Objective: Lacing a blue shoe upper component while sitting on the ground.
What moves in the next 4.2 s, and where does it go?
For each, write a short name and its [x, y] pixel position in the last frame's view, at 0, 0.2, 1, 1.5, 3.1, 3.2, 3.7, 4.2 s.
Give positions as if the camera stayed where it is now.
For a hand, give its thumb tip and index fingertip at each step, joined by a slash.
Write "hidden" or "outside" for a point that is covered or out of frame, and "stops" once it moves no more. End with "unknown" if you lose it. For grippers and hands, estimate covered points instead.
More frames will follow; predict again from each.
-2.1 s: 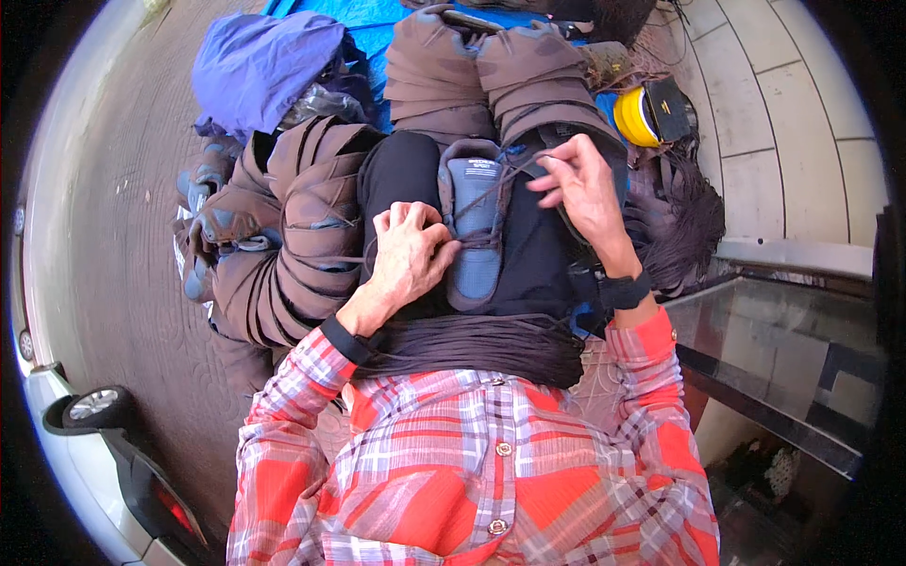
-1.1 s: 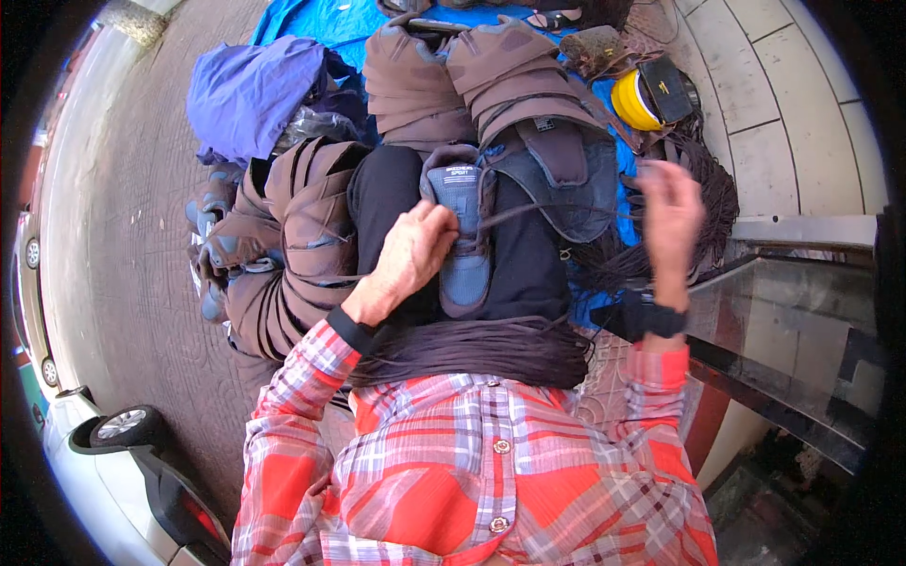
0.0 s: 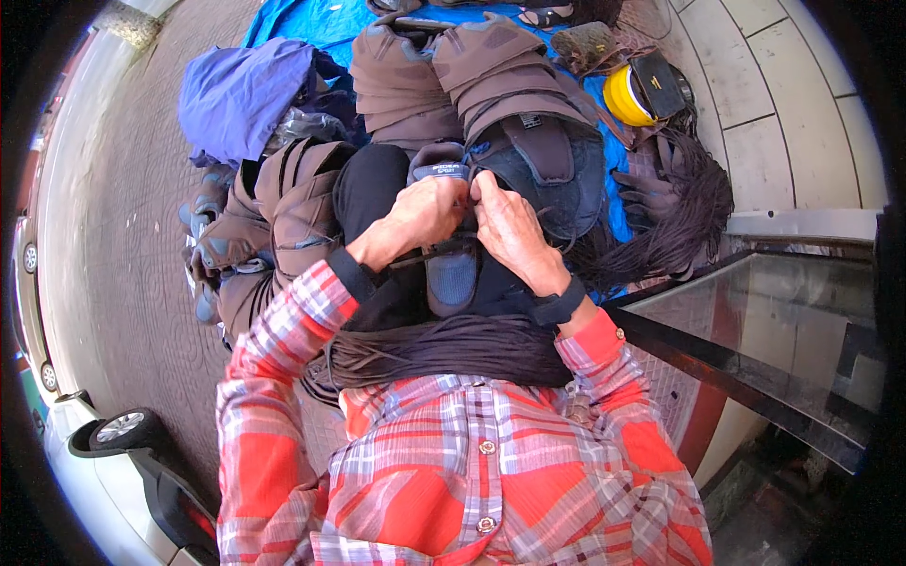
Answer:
blue shoe upper: [449, 233] [447, 233] [439, 231] [439, 231] [439, 235] [422, 237] hidden hidden
single dark brown shoelace: [464, 219] [451, 200] [424, 202] [354, 177] hidden hidden hidden hidden
left hand: [459, 210]/[459, 205] [420, 170]/[420, 161] [322, 169]/[332, 170] [109, 106]/[161, 70] [415, 184]/[438, 165] [390, 179]/[407, 161] [473, 121]/[482, 124] [443, 141]/[446, 144]
right hand: [485, 212]/[484, 195] [471, 225]/[473, 215] [494, 261]/[504, 242] [375, 147]/[359, 138] [443, 196]/[439, 181] [415, 192]/[415, 172] [418, 186]/[432, 154] [400, 211]/[404, 196]

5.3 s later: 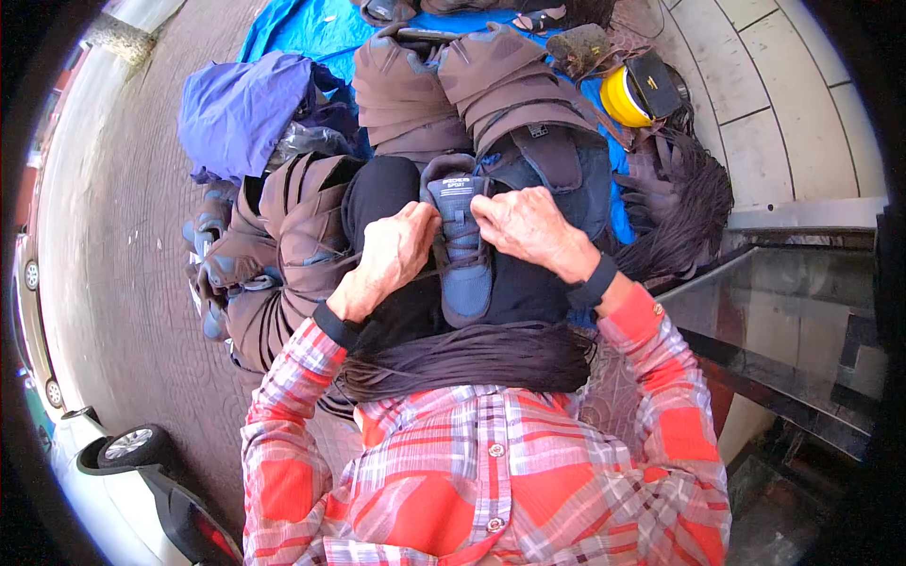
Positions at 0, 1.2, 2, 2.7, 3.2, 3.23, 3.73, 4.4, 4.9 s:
single dark brown shoelace: [460, 233] [395, 240] [406, 275] [432, 240] [430, 218] [432, 212] [484, 174] [464, 207] hidden
left hand: [433, 223]/[430, 218] [278, 275]/[289, 268] [392, 212]/[396, 208] [422, 222]/[418, 216] [398, 227]/[381, 219] [393, 230]/[384, 223] [398, 229]/[401, 219] [420, 252]/[414, 253] [492, 197]/[495, 186]
right hand: [482, 223]/[487, 216] [433, 216]/[431, 217] [411, 327]/[413, 316] [443, 213]/[443, 209] [469, 177]/[466, 170] [483, 162]/[483, 158] [619, 101]/[607, 102] [566, 193]/[564, 173] [474, 260]/[474, 241]

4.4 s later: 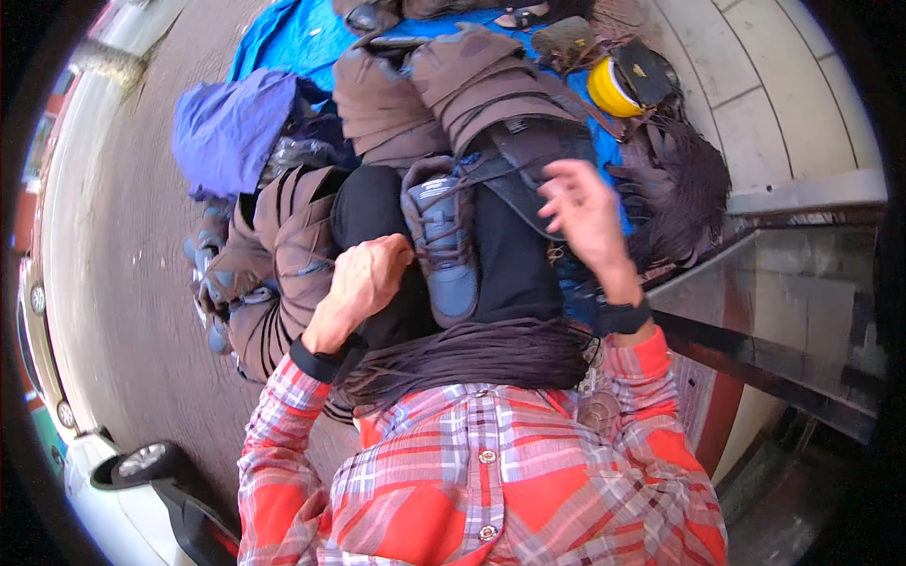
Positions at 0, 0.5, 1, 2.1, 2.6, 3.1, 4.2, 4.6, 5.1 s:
single dark brown shoelace: [450, 212] hidden hidden [426, 256] hidden hidden hidden hidden hidden
left hand: [409, 259]/[405, 260] [475, 200]/[478, 189] [429, 247]/[418, 255] [313, 223]/[315, 216] [414, 49]/[405, 47] [644, 103]/[642, 106] [642, 180]/[630, 183] [639, 181]/[625, 182] [647, 196]/[644, 188]
right hand: [549, 190]/[547, 170] [462, 264]/[461, 244] [491, 250]/[486, 244] [678, 181]/[684, 183] [660, 191]/[699, 221] [660, 207]/[699, 213] [680, 209]/[696, 214] [672, 208]/[684, 220] [657, 190]/[673, 206]

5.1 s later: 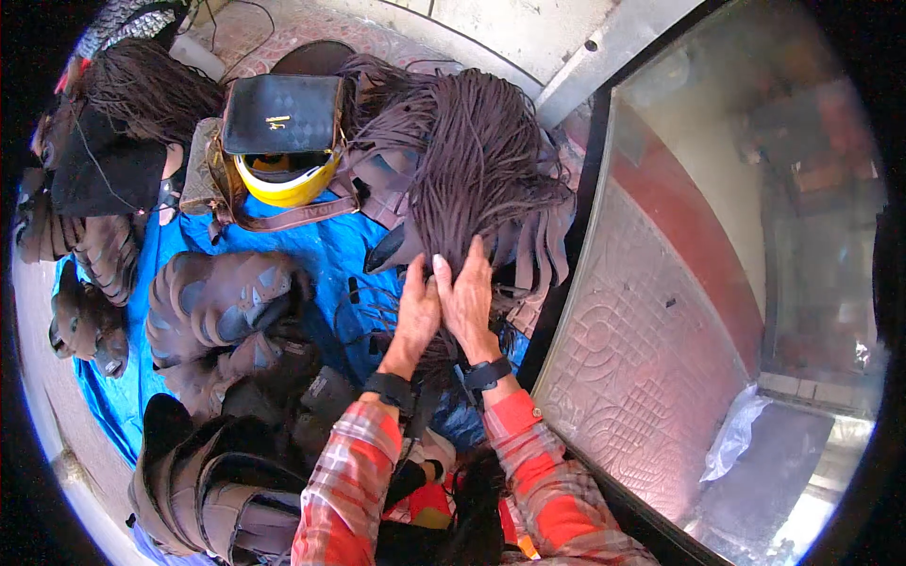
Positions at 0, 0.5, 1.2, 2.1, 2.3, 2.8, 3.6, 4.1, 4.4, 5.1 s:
bunch of dark brown shoelaces: [464, 191] [484, 201] [482, 198] [490, 200] [490, 204] [485, 200] [584, 206] [604, 248] [210, 146] [191, 373]
left hand: [436, 268]/[427, 250] [485, 261]/[479, 250] [464, 276]/[458, 268] [472, 278]/[469, 252] [469, 271]/[465, 247] [460, 270]/[459, 254] [462, 258]/[458, 232] [439, 261]/[447, 258] [166, 139]/[166, 138] unknown
right hand: [436, 257]/[482, 235] [511, 236]/[495, 229] [489, 257]/[493, 242] [476, 262]/[493, 234] [493, 262]/[495, 239] [485, 256]/[483, 244] [464, 249]/[461, 229] [497, 275]/[487, 256] [527, 239]/[530, 236] [518, 229]/[515, 232]

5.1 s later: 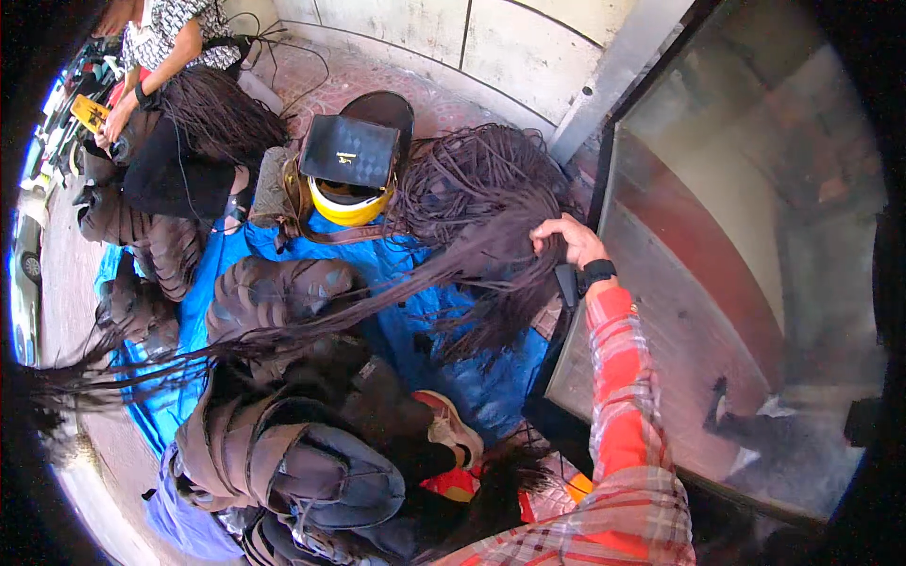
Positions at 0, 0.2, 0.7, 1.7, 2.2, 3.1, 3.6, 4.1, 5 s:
bunch of dark brown shoelaces: [269, 340] [204, 365] [430, 270] [465, 309] [458, 326] [459, 306] [477, 264] [476, 325] [192, 444]
left hand: [99, 307]/[104, 292] [137, 349]/[142, 328] [495, 280]/[496, 255] [469, 355]/[480, 350] [422, 355]/[452, 345] [435, 348]/[471, 340] [464, 328]/[493, 320] [510, 338]/[516, 327] [109, 416]/[109, 378]
right hand: [537, 240]/[535, 243] [537, 234]/[529, 236] [515, 251]/[500, 252] [502, 214]/[461, 232] [486, 208]/[452, 223] [493, 198]/[451, 214] [535, 85]/[476, 94] [569, 205]/[575, 188] [519, 227]/[527, 250]

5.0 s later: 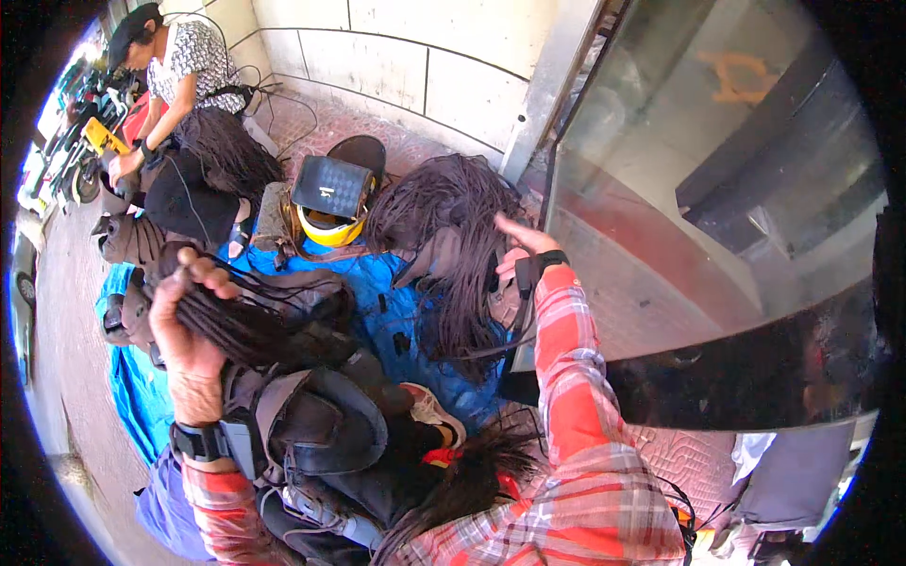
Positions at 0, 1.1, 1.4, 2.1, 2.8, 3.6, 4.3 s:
bunch of dark brown shoelaces: [234, 314] [436, 277] [426, 280] [397, 311] hidden [807, 389] [800, 361]
left hand: [176, 274]/[184, 254] [493, 263]/[493, 266] [450, 286]/[450, 280] [413, 312]/[417, 298] unknown
right hand: [500, 223]/[513, 248] [520, 207]/[509, 226] [594, 215]/[587, 214] [573, 122]/[581, 117] unknown

